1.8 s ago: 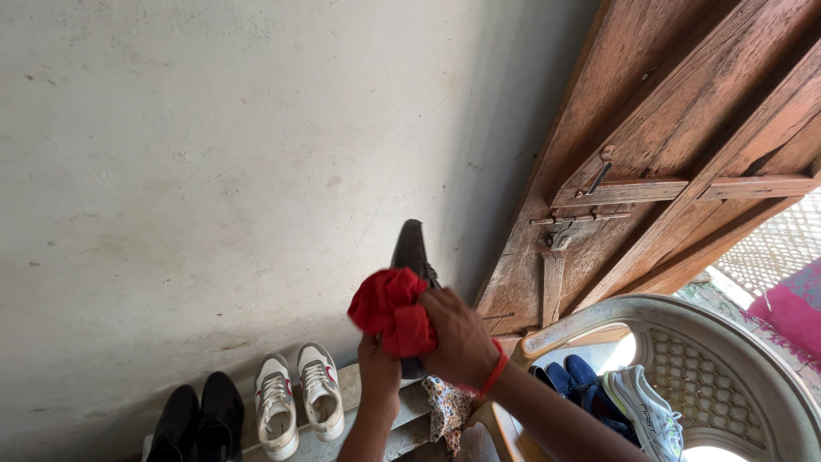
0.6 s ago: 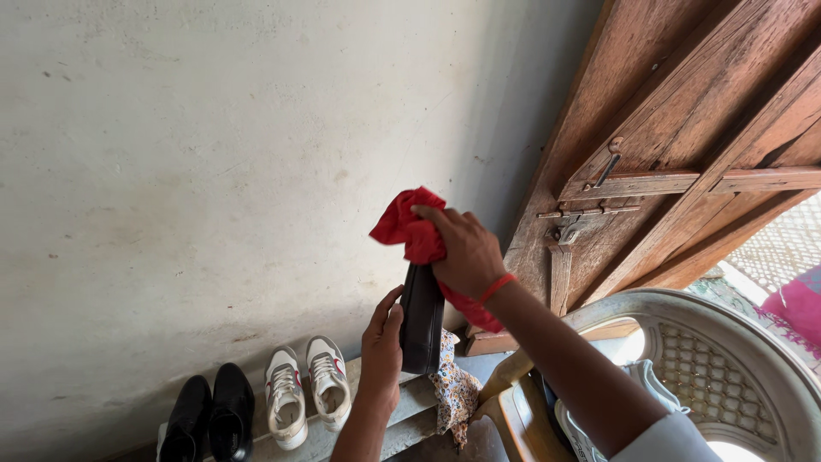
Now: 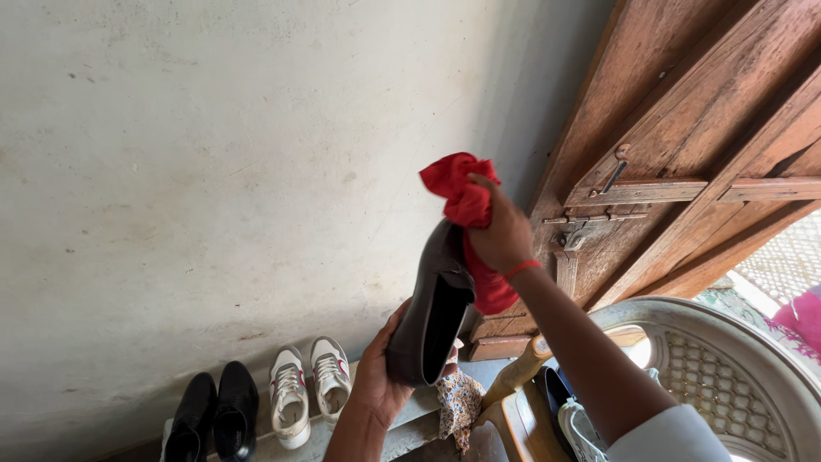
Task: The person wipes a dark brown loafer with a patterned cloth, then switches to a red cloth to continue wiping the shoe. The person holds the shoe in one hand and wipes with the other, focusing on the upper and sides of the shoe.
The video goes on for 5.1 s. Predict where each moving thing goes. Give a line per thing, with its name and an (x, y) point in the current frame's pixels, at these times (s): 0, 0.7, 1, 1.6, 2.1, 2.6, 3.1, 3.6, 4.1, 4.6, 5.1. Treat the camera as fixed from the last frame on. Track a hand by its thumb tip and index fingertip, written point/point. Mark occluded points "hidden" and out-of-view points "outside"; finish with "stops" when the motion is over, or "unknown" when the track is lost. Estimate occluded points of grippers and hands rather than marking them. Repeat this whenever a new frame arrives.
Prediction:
dark brown loafer: (434, 298) (425, 296) (430, 299) (428, 301) (426, 300) (421, 294) (415, 296) (367, 265) (391, 299) (372, 299) (383, 303)
red cloth: (471, 212) (427, 239) (454, 216) (445, 232) (483, 220) (472, 243) (459, 233) (374, 308) (394, 234) (367, 295) (377, 256)
left hand: (392, 316)/(417, 299) (388, 314)/(422, 315) (395, 317)/(431, 316) (407, 334)/(418, 304) (383, 337)/(417, 330) (392, 320)/(403, 300) (406, 333)/(410, 303) (354, 297)/(368, 283) (381, 312)/(393, 310) (349, 297)/(369, 283) (373, 306)/(382, 302)
right hand: (470, 223)/(471, 178) (446, 263)/(434, 220) (469, 237)/(459, 191) (460, 254)/(453, 206) (479, 217)/(491, 177) (461, 235)/(479, 202) (453, 232)/(466, 195) (397, 335)/(383, 292) (409, 256)/(403, 215) (384, 313)/(376, 274) (398, 280)/(385, 235)

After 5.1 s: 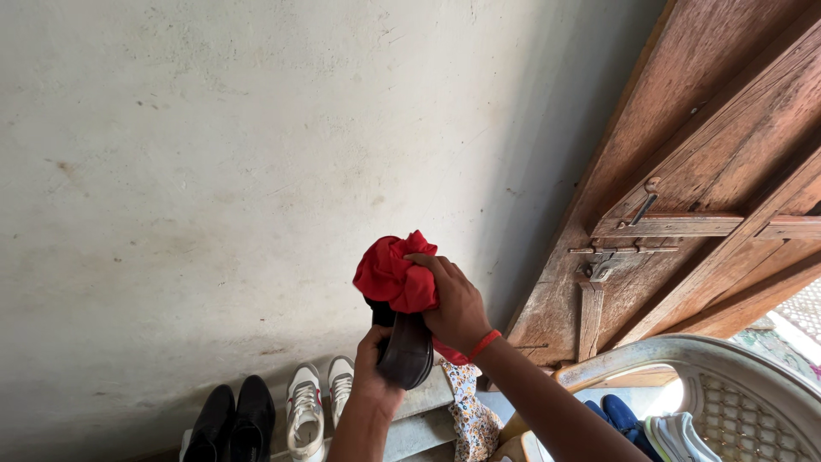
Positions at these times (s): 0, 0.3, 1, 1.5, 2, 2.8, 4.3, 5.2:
dark brown loafer: (403, 323) (381, 315) (399, 328) (382, 317) (375, 319) (346, 298) (365, 279) (378, 306)
red cloth: (400, 277) (373, 322) (405, 295) (397, 318) (409, 317) (422, 359) (387, 331) (378, 355)
left hand: (392, 326)/(402, 322) (352, 313)/(377, 295) (386, 325)/(397, 316) (366, 319)/(385, 311) (375, 317)/(375, 299) (322, 309)/(360, 291) (356, 301)/(370, 293) (348, 316)/(380, 336)
right hand: (419, 302)/(409, 258) (393, 345)/(382, 301) (415, 311)/(413, 270) (415, 338)/(408, 294) (420, 329)/(415, 288) (405, 337)/(411, 299) (410, 365)/(397, 320) (405, 385)/(384, 350)

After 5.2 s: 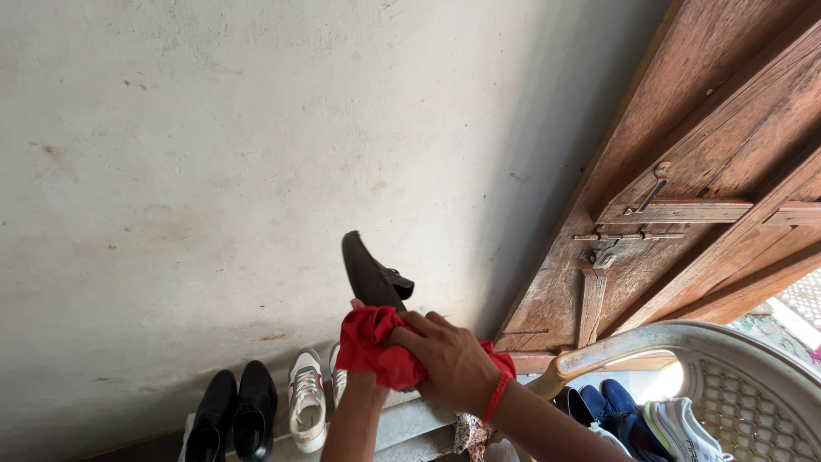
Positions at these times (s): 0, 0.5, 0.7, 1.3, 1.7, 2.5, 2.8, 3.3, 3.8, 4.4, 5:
dark brown loafer: (381, 295) (399, 298) (411, 324) (424, 326) (417, 331) (410, 334) (409, 335) (415, 333) stops
red cloth: (381, 346) (379, 318) (381, 290) (406, 213) (387, 285) (447, 244) (458, 259) (472, 269) (427, 242) (424, 266) (430, 276)
left hand: (350, 305)/(384, 326) (392, 313)/(387, 302) (388, 311)/(408, 308) (395, 310)/(434, 330) (389, 309)/(424, 319) (374, 316)/(434, 329) (376, 320)/(433, 337) (385, 341)/(413, 323) (386, 328)/(421, 328) (392, 334)/(418, 327) (402, 334)/(418, 320)
right hand: (409, 376)/(388, 342) (408, 342)/(385, 306) (409, 315)/(385, 279) (422, 238)/(414, 204) (410, 303)/(386, 275) (423, 221)/(432, 197) (427, 234)/(433, 214) (448, 240)/(451, 226) (442, 271)/(430, 231) (438, 286)/(425, 253) (422, 286)/(417, 249)

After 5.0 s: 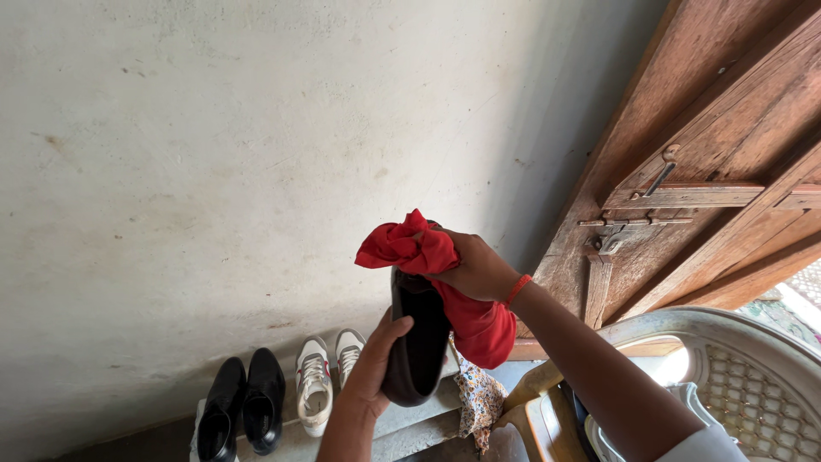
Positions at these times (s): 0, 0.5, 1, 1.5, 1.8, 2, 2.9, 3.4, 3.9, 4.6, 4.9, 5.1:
dark brown loafer: (418, 314) (414, 315) (425, 318) (417, 310) (405, 295) (389, 285) (383, 273) (363, 268) (373, 258) (373, 245) (402, 284) (423, 304)
red cloth: (434, 263) (428, 262) (437, 222) (464, 262) (452, 298) (440, 326) (440, 302) (408, 314) (387, 303) (384, 282) (392, 272) (405, 253)
left hand: (406, 320)/(422, 306) (403, 319)/(423, 318) (406, 328)/(438, 329) (394, 323)/(429, 326) (386, 306)/(414, 308) (375, 296)/(402, 295) (378, 281)/(399, 277) (364, 277)/(395, 267) (390, 292)/(400, 274) (390, 296)/(382, 280) (392, 295)/(395, 278) (403, 299)/(401, 279)
right hand: (426, 273)/(420, 236) (431, 275)/(415, 240) (448, 242)/(440, 210) (451, 240)/(465, 222) (442, 270)/(447, 254) (432, 290)/(433, 277) (423, 294)/(437, 268) (408, 342)/(407, 298) (400, 333)/(397, 289) (395, 313)/(389, 269) (408, 295)/(393, 258) (415, 276)/(404, 240)

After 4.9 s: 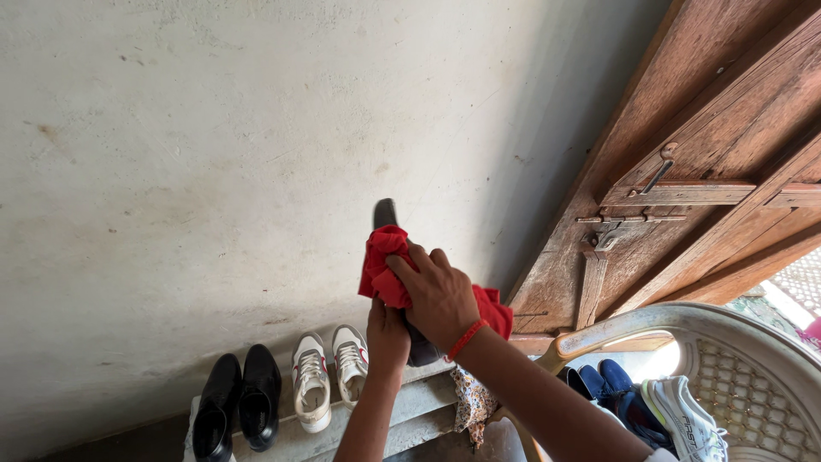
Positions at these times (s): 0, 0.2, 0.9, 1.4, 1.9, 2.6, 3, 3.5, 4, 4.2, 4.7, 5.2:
dark brown loafer: (400, 282) (421, 302) (424, 291) (429, 311) (431, 327) (415, 316) (421, 325) (427, 334) (461, 334) (487, 338) (514, 350) (515, 350)
red cloth: (391, 271) (404, 251) (405, 286) (423, 247) (457, 252) (457, 320) (458, 338) (457, 352) (553, 397) (641, 436) outside outside
left hand: (390, 294)/(392, 276) (402, 298)/(399, 277) (406, 310)/(409, 301) (410, 314)/(409, 295) (415, 326)/(417, 311) (388, 319)/(415, 320) (415, 342)/(428, 333) (424, 368)/(431, 342) (459, 374)/(460, 343) (487, 377)/(482, 347) (515, 388)/(507, 358) (516, 386)/(508, 357)
right hand: (408, 293)/(393, 256) (414, 275)/(403, 238) (414, 312)/(403, 275) (432, 263)/(428, 234) (452, 243)/(457, 215) (449, 293)/(453, 273) (454, 313)/(461, 288) (467, 324)/(472, 307) (519, 348)/(526, 330) (568, 378)/(577, 350) outside outside

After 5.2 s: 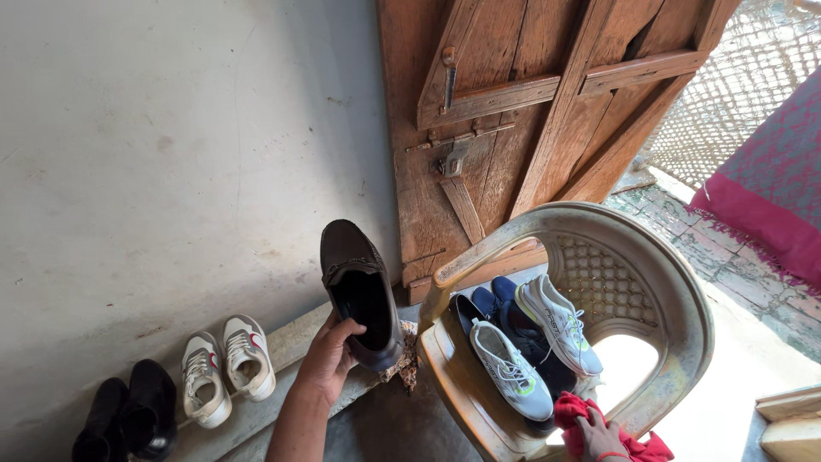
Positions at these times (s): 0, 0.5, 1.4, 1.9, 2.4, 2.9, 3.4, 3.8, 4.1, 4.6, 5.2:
dark brown loafer: (361, 294) (357, 288) (335, 280) (330, 284) (352, 270) (354, 275) (339, 290) (301, 300) (291, 310) (318, 315) (335, 323)
red cloth: (593, 430) (570, 414) hidden hidden (575, 411) (575, 411) (575, 411) (575, 411) (575, 411) (575, 411) hidden
grey-beige rag: hidden hidden hidden hidden (613, 332) (619, 310) (556, 311) (487, 308) (433, 315) (404, 323) (405, 310)
left hand: (361, 326)/(361, 303) (360, 322)/(356, 295) (336, 315)/(335, 290) (331, 321)/(332, 296) (353, 308)/(351, 280) (357, 314)/(357, 284) (339, 328)/(337, 297) (297, 337)/(296, 310) (287, 342)/(283, 319) (317, 346)/(306, 326) (339, 347)/(324, 332)
right hand: (575, 453)/(569, 405) (567, 447)/(560, 416) (567, 346)/(577, 345) (570, 354)/(581, 356) (607, 321)/(615, 326) (645, 317)/(646, 315) (586, 299)/(568, 288) (517, 281)/(494, 275) (446, 283)/(431, 281) (409, 303)/(407, 296) (410, 299)/(411, 289)

